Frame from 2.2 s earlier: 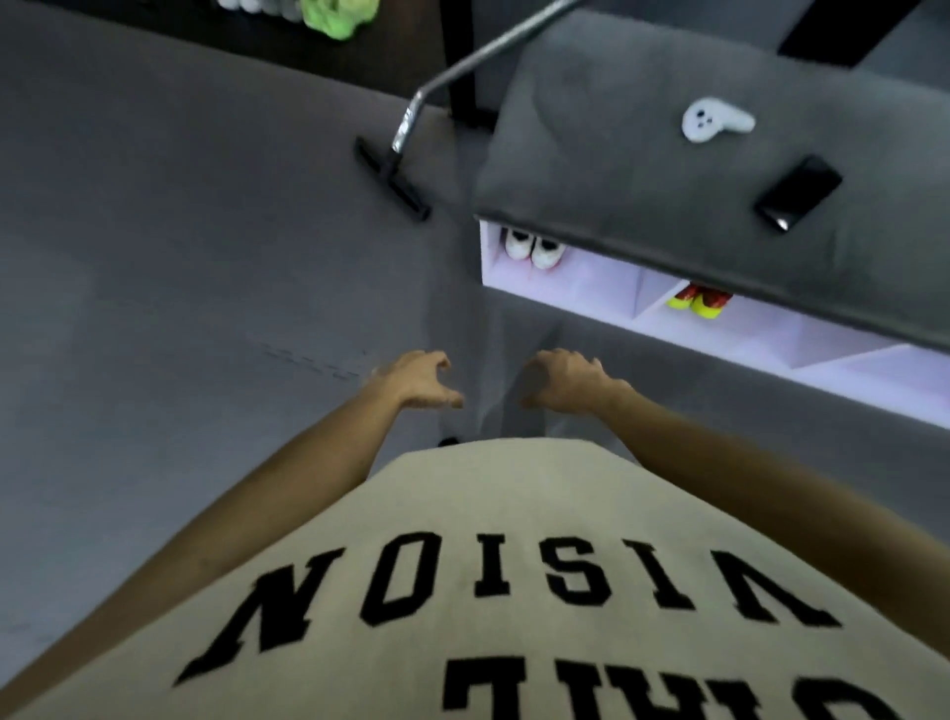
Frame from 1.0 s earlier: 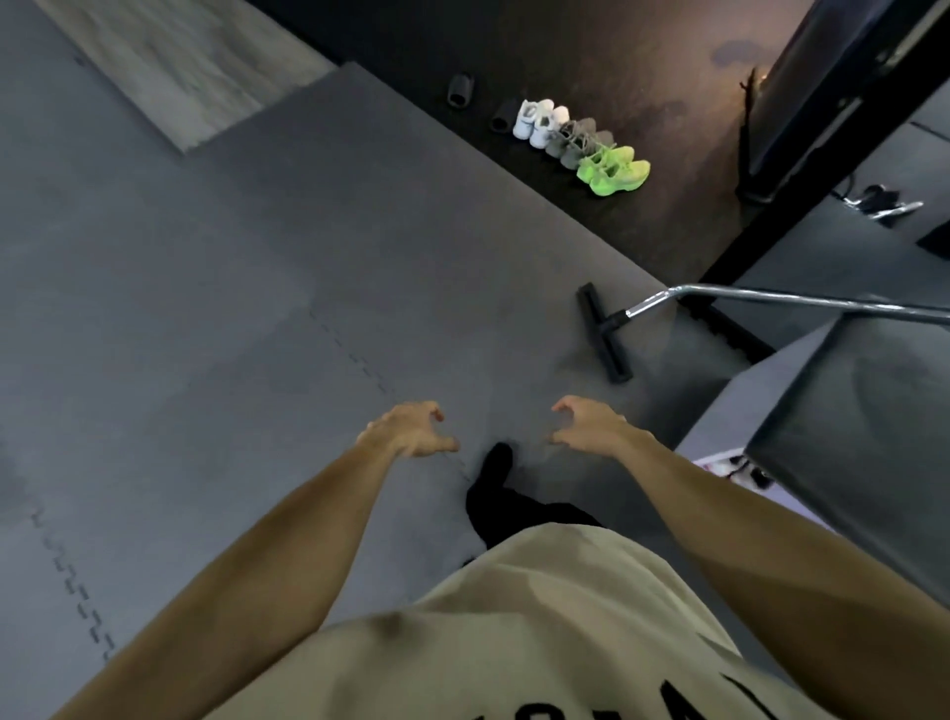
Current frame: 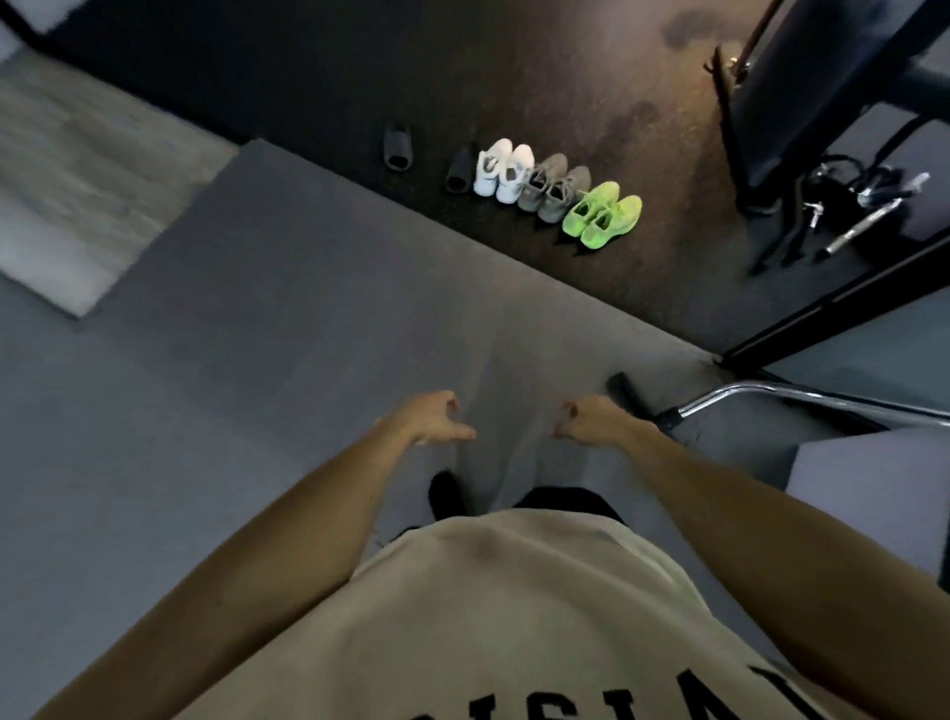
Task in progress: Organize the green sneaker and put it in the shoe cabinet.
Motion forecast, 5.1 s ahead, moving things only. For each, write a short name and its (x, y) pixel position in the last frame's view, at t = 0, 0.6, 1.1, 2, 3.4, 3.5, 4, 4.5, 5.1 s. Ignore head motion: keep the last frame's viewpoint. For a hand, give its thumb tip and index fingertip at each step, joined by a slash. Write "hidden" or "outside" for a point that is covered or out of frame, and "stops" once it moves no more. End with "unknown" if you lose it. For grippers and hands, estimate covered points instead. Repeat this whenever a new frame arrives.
neon green sneaker: (591, 208) (591, 208) (591, 208) (591, 208) (611, 93) (615, 72) (621, 18) (639, 24) (621, 145)
neon green sneaker: (612, 221) (612, 221) (612, 221) (612, 221) (636, 117) (641, 97) (654, 52) (666, 64) (608, 179)
left hand: (475, 430)/(454, 408) (518, 215)/(504, 208) (557, 95)/(552, 94) (576, 192)/(579, 185) (598, 110)/(598, 110) (603, 87)/(602, 89) (612, 22)/(614, 29) (620, 26)/(629, 33) (583, 130)/(584, 153)
right hand: (548, 430)/(561, 416) (577, 226)/(589, 227) (609, 115)/(623, 125) (591, 194)/(599, 199) (621, 114)/(620, 115) (626, 91)/(626, 94) (641, 43)/(642, 47) (641, 56)/(642, 55) (562, 165)/(567, 160)

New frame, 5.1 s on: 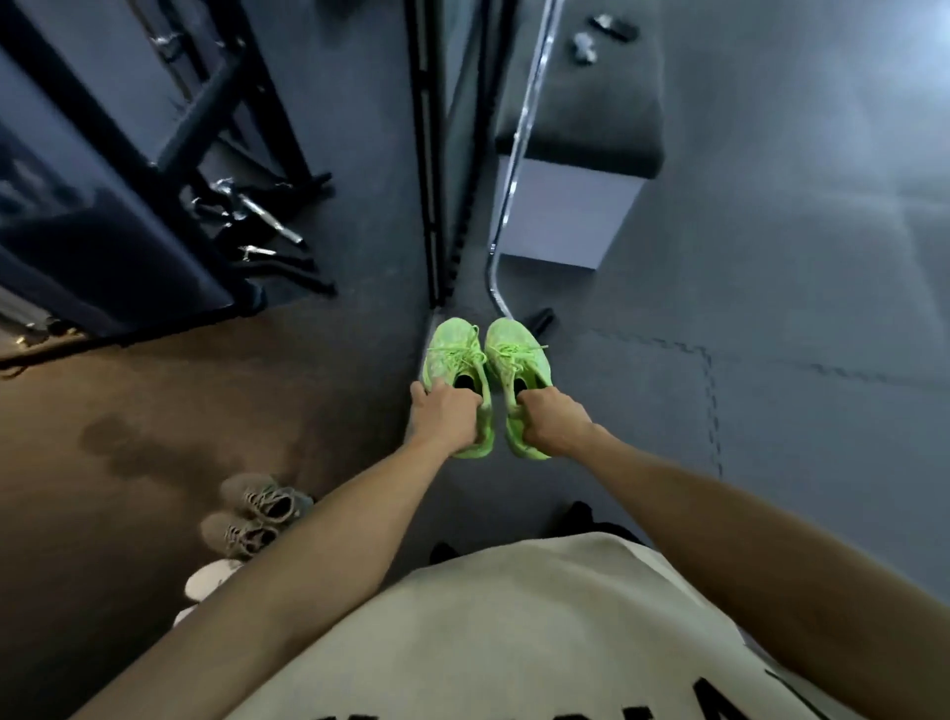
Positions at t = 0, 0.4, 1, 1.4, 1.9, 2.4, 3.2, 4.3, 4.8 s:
neon green sneaker: (457, 379) (674, 378) (913, 361) outside outside outside (907, 10) (673, 127) (621, 172)
neon green sneaker: (520, 379) (748, 408) outside outside outside outside outside (690, 95) (638, 147)
left hand: (471, 418)/(488, 413) (665, 419)/(672, 425) (882, 395)/(888, 392) (928, 288)/(932, 288) outside outside (912, 39)/(903, 41) (682, 145)/(680, 146) (629, 187)/(624, 187)
right hand: (542, 425)/(540, 419) (730, 456)/(733, 450) (946, 429)/outside outside outside outside (928, 24)/(916, 28) (689, 121)/(680, 126) (634, 168)/(625, 170)

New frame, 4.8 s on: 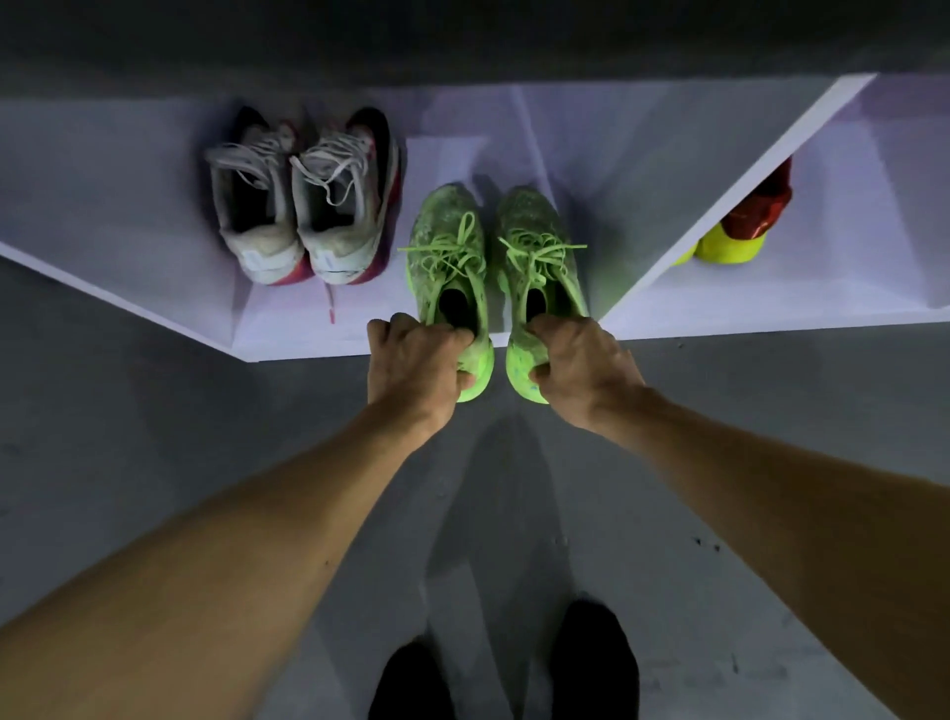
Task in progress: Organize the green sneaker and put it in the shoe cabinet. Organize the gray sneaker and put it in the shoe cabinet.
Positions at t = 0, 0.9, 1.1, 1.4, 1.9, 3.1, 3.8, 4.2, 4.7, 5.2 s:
neon green sneaker: (450, 282) (448, 187) (439, 222) (439, 222) (439, 222) (439, 222) hidden hidden hidden hidden
neon green sneaker: (537, 284) (523, 193) (554, 197) (554, 197) (554, 197) hidden hidden hidden hidden hidden
left hand: (467, 364)/(459, 345) (462, 307)/(442, 224) (455, 374)/(442, 297) (494, 564)/(477, 447) unknown
right hand: (545, 360)/(532, 332) (505, 288)/(524, 215) (515, 348)/(534, 281) (562, 530)/(583, 425) unknown

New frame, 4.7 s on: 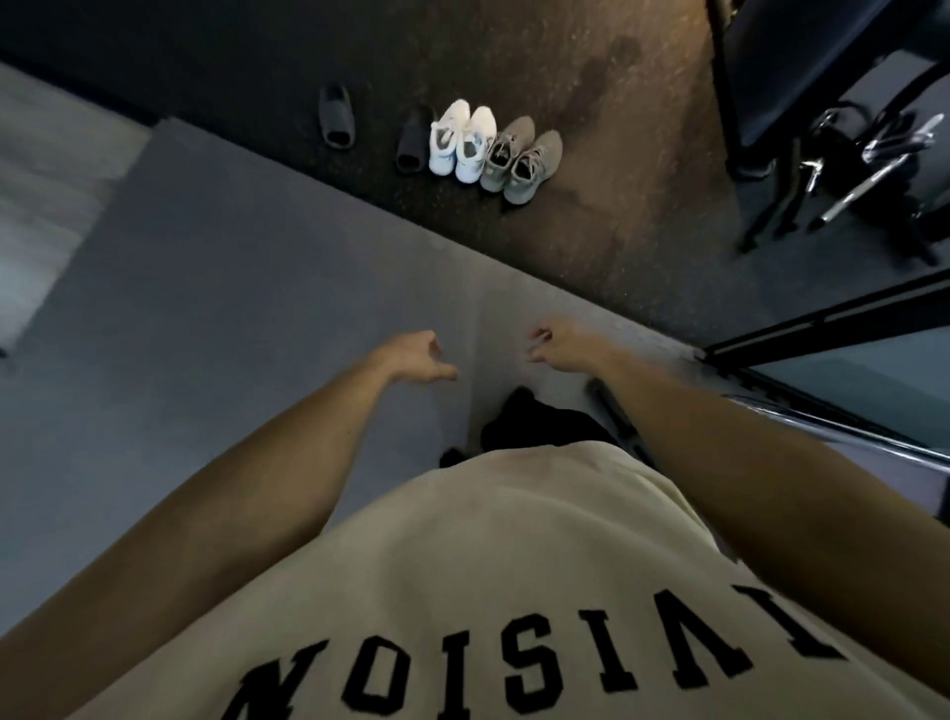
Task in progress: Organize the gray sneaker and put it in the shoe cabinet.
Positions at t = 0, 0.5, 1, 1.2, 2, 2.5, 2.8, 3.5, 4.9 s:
gray sneaker: (506, 153) (506, 153) (506, 153) (506, 153) (509, 150) (508, 147) (512, 103) outside (568, 185)
gray sneaker: (533, 166) (533, 166) (533, 166) (533, 166) (536, 164) (535, 163) (546, 117) (564, 1) (555, 244)
left hand: (460, 373)/(439, 353) (453, 154)/(436, 150) (463, 26)/(457, 32) (477, 31)/(472, 38) (491, 176)/(497, 171) (492, 157)/(499, 163) (490, 114)/(499, 121) outside/(491, 6) (498, 180)/(508, 193)
right hand: (520, 356)/(531, 341) (521, 156)/(530, 158) (513, 39)/(535, 51) (523, 37)/(540, 51) (507, 182)/(517, 180) (518, 173)/(517, 173) (523, 126)/(523, 126) (528, 5)/(529, 11) (480, 236)/(485, 236)

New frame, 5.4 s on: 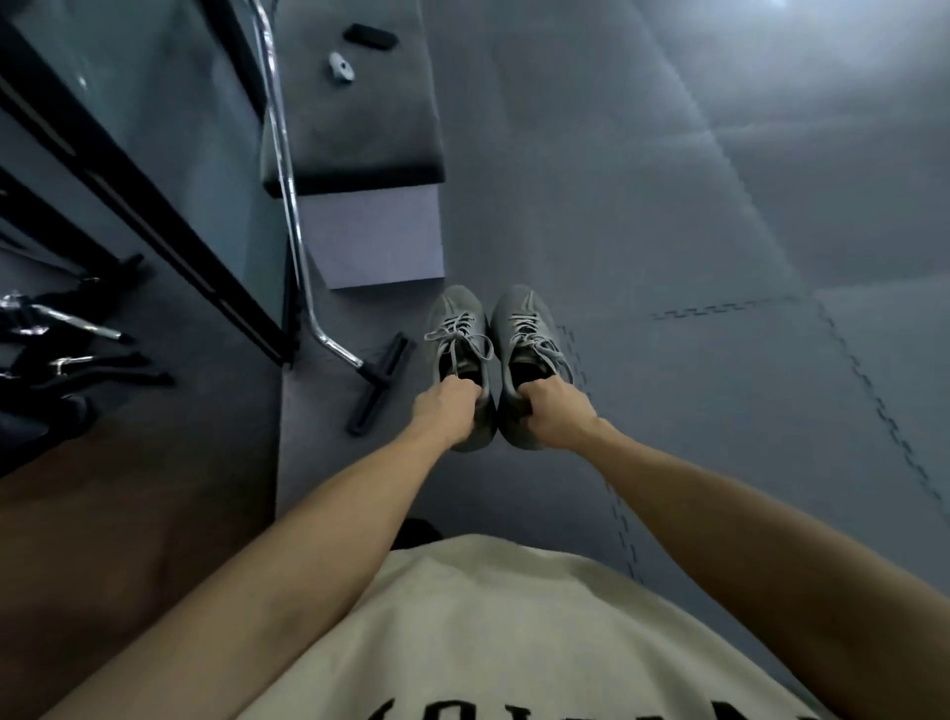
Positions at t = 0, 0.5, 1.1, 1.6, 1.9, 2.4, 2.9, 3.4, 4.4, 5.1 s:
gray sneaker: (460, 359) (594, 171) (717, 12) outside outside outside outside outside outside outside
gray sneaker: (530, 358) (635, 196) (739, 49) outside outside outside outside outside outside outside
left hand: (462, 415)/(469, 410) (566, 260)/(570, 256) (665, 117)/(670, 110) (695, 34)/(697, 35) outside outside outside outside outside (453, 34)/(452, 32)
right hand: (532, 414)/(531, 411) (624, 269)/(626, 261) (718, 118)/(711, 120) (741, 23)/(731, 29) outside outside outside outside outside (451, 15)/(450, 19)

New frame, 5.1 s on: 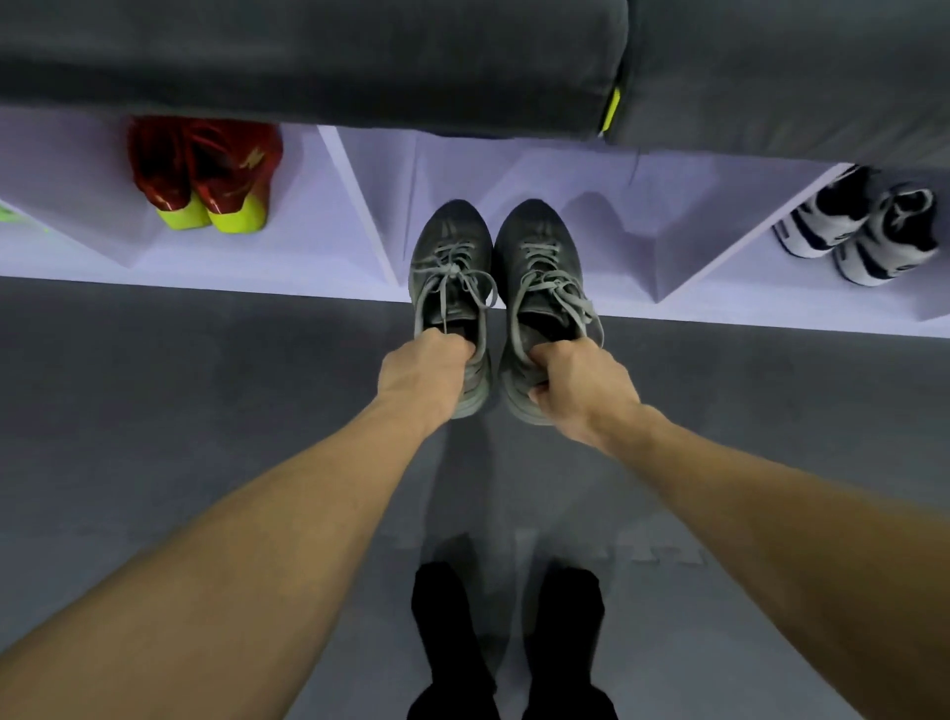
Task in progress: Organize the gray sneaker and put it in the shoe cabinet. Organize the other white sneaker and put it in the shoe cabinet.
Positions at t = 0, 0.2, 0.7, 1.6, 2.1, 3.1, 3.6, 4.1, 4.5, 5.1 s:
gray sneaker: (451, 300) (445, 282) (451, 230) (431, 195) (431, 195) (431, 195) (431, 195) (431, 195) hidden hidden
gray sneaker: (542, 303) (517, 282) (510, 230) (493, 202) (493, 202) (493, 202) (493, 202) (493, 202) hidden hidden
left hand: (446, 369)/(459, 371) (448, 339)/(458, 337) (447, 272)/(454, 267) (437, 281)/(436, 223) (465, 451)/(451, 378) unknown
right hand: (544, 376)/(537, 374) (520, 340)/(516, 328) (507, 271)/(505, 262) (479, 278)/(487, 221) (551, 421)/(548, 344) unknown

